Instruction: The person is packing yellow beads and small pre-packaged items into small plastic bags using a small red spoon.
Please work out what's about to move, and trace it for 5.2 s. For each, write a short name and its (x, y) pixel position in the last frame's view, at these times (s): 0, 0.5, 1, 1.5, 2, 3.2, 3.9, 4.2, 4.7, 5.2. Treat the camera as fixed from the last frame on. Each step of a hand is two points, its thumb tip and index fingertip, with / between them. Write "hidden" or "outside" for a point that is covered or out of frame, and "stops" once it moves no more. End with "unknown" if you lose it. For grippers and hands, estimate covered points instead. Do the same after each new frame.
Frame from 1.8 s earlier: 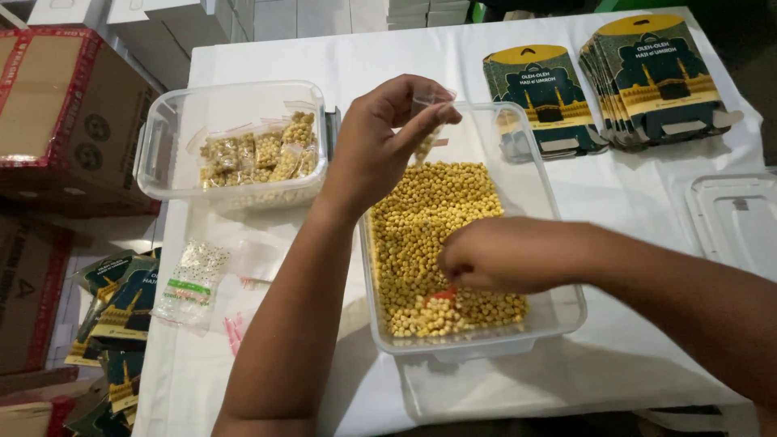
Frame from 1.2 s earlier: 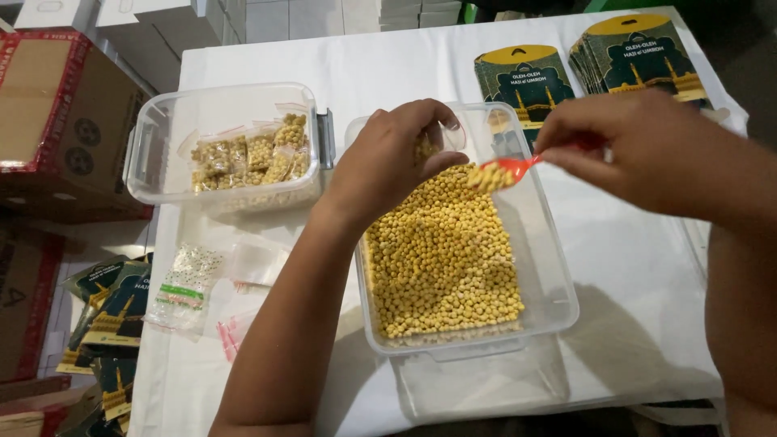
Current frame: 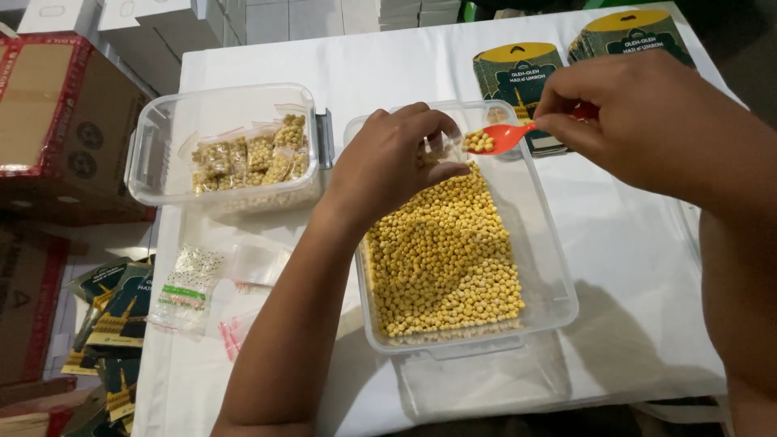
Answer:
small red plastic spoon: (534, 126) (550, 112) (527, 117) (460, 233) (444, 248) stops
small clear zip bag: (439, 151) (445, 140) (442, 152) (439, 158) (454, 144) (451, 152) hidden hidden hidden hidden
left hand: (468, 175)/(455, 138) (463, 157)/(458, 132) (467, 172)/(460, 137) (467, 160)/(434, 133) (456, 136)/(446, 128) (451, 135)/(441, 132) (162, 125)/(148, 124) (213, 161)/(202, 185) (211, 206)/(207, 172) (245, 354)/(252, 349)
right hand: (544, 121)/(561, 126) (561, 109)/(573, 108) (539, 113)/(560, 123) (484, 187)/(474, 175) (479, 114)/(481, 126) (470, 134)/(469, 135) (439, 156)/(465, 164) (440, 159)/(465, 167) (444, 160)/(466, 162) (452, 164)/(474, 158)

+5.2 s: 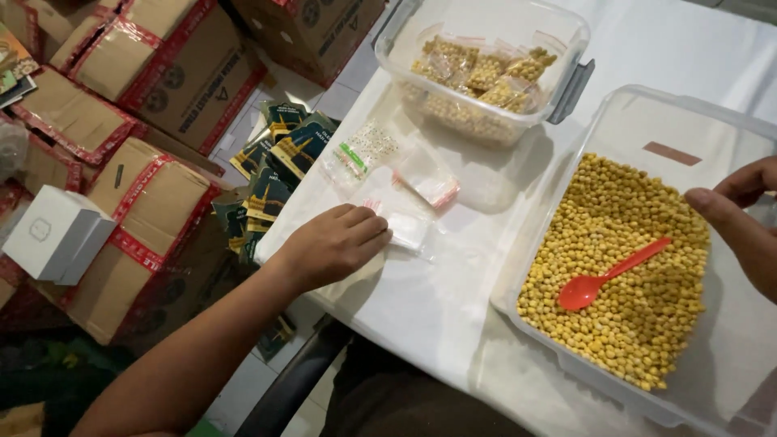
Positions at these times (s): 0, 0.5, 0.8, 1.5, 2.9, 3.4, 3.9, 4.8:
small red plastic spoon: (614, 272) (614, 272) (614, 272) (614, 272) (614, 272) (614, 272) (614, 272) (597, 282)
small clear zip bag: (401, 229) (390, 217) (652, 187) outside outside outside outside (738, 159)
left hand: (375, 237)/(383, 237) (412, 218)/(408, 214) (664, 185)/(653, 148) outside (766, 194)/(741, 186) outside outside (749, 192)/(773, 138)
right hand: (689, 196)/(722, 205) (696, 191)/(727, 204) (692, 236)/(710, 199) outside outside outside outside (659, 283)/(618, 262)

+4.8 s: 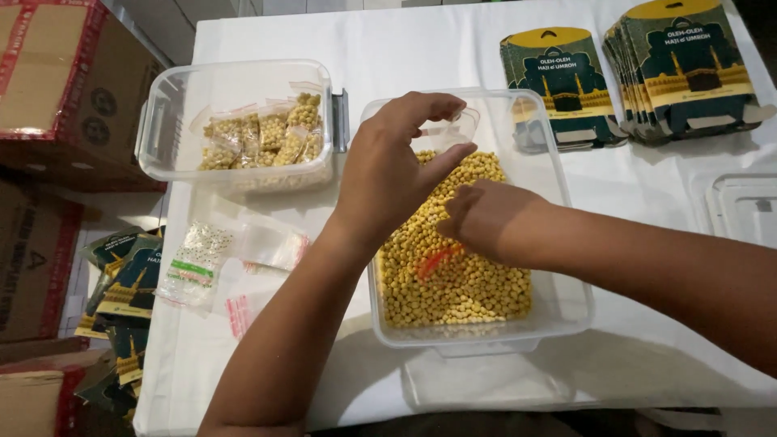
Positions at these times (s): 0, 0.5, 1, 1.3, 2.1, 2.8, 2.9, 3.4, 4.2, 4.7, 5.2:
small red plastic spoon: (452, 250) (451, 261) (451, 251) (458, 257) (580, 137) (578, 122) (563, 142) (467, 272) (581, 138) (584, 129) (563, 156)
small clear zip bag: (450, 130) (447, 133) (451, 135) (450, 136) (463, 165) (461, 161) (460, 147) (462, 128) (463, 165) (464, 165) (463, 148)
left hand: (472, 149)/(459, 107) (468, 151)/(459, 109) (471, 155)/(459, 111) (470, 155)/(460, 111) (490, 186)/(479, 142) (487, 178)/(480, 136) (486, 164)/(475, 124) (482, 145)/(460, 109) (490, 180)/(477, 145) (492, 181)/(478, 142) (485, 167)/(473, 123)
right hand: (487, 227)/(456, 226) (458, 258)/(469, 265) (477, 247)/(468, 248) (468, 254)/(482, 266) (596, 135)/(603, 131) (588, 124)/(619, 138) (577, 139)/(596, 157) (478, 268)/(486, 279) (598, 140)/(605, 130) (599, 123)/(613, 125) (572, 161)/(584, 171)

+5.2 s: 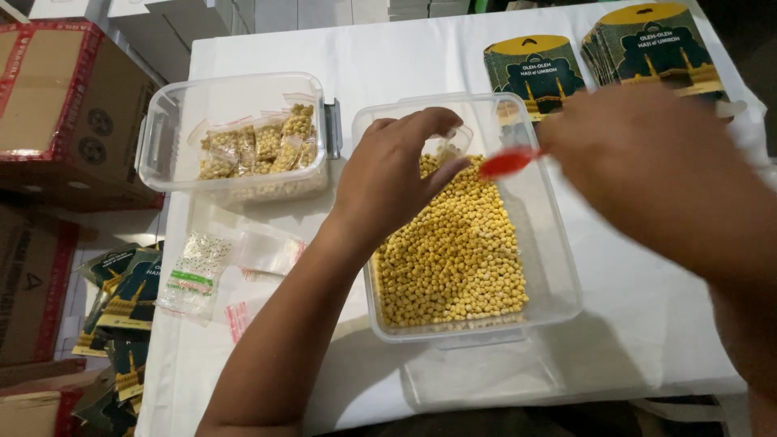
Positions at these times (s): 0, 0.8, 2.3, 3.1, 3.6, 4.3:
small red plastic spoon: (540, 152) (503, 226) (519, 128) (463, 270) (480, 220) (499, 226)
small clear zip bag: (447, 148) (438, 133) (443, 151) (430, 105) (436, 133) (440, 137)
left hand: (468, 165)/(455, 124) (467, 146)/(449, 110) (479, 169)/(465, 129) (447, 119)/(441, 104) (468, 145)/(449, 117) (471, 153)/(457, 121)
right hand: (550, 155)/(561, 165) (510, 228)/(509, 234) (552, 128)/(581, 151) (480, 260)/(487, 269) (489, 220)/(490, 223) (507, 228)/(510, 233)

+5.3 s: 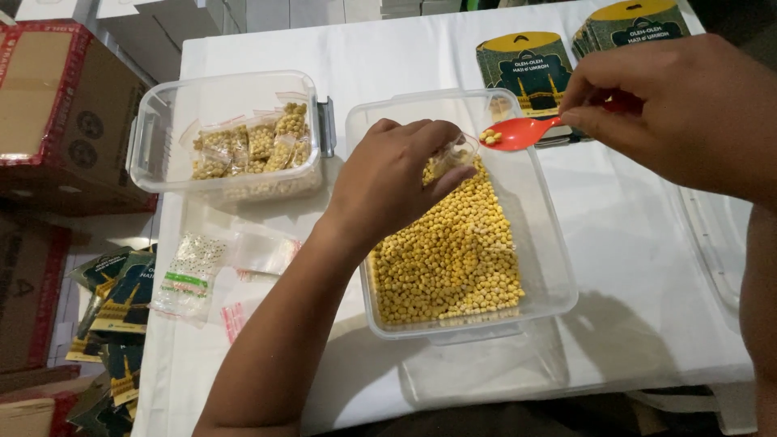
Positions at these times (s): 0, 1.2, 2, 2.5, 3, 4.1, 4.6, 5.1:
small red plastic spoon: (556, 121) (437, 229) stops
small clear zip bag: (449, 161) (447, 133) (453, 148) (399, 101) (222, 134) stops
small clear zip bag: hidden hidden hidden hidden hidden (264, 317) (385, 188) (450, 112)
left hand: (475, 169)/(459, 144) (458, 132)/(440, 120) (453, 133)/(443, 134) (360, 74)/(361, 81) (216, 117)/(192, 101) (258, 334)/(261, 337) (375, 198)/(354, 146) (447, 109)/(410, 61)
right hand: (569, 113)/(581, 115) (473, 112)/(476, 117) (457, 131)/(465, 134) (457, 125)/(474, 131) (435, 156)/(454, 161) (430, 179)/(443, 172) (449, 204)/(435, 176) (481, 112)/(483, 119)

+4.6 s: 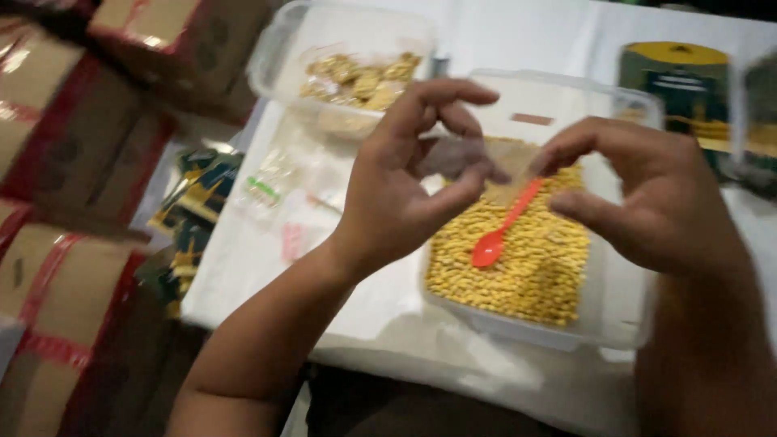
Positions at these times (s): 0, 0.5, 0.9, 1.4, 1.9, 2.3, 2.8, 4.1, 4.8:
small clear zip bag: (488, 161) (583, 106) (596, 105) (608, 116) (602, 106) (600, 107) (617, 137) (609, 153) (558, 115)
left hand: (479, 166)/(482, 106) (590, 97)/(576, 31) (612, 121)/(598, 116) (599, 122)/(593, 124) (574, 131)/(557, 136) (574, 143)/(556, 143) (610, 159)/(643, 99) (620, 162)/(633, 124) (583, 138)/(579, 93)
right hand: (547, 200)/(540, 168) (619, 115)/(618, 122) (601, 120)/(618, 130) (580, 122)/(636, 117) (580, 127)/(586, 129) (589, 129)/(597, 136) (607, 136)/(617, 143) (598, 154)/(633, 109) (548, 209)/(541, 220)

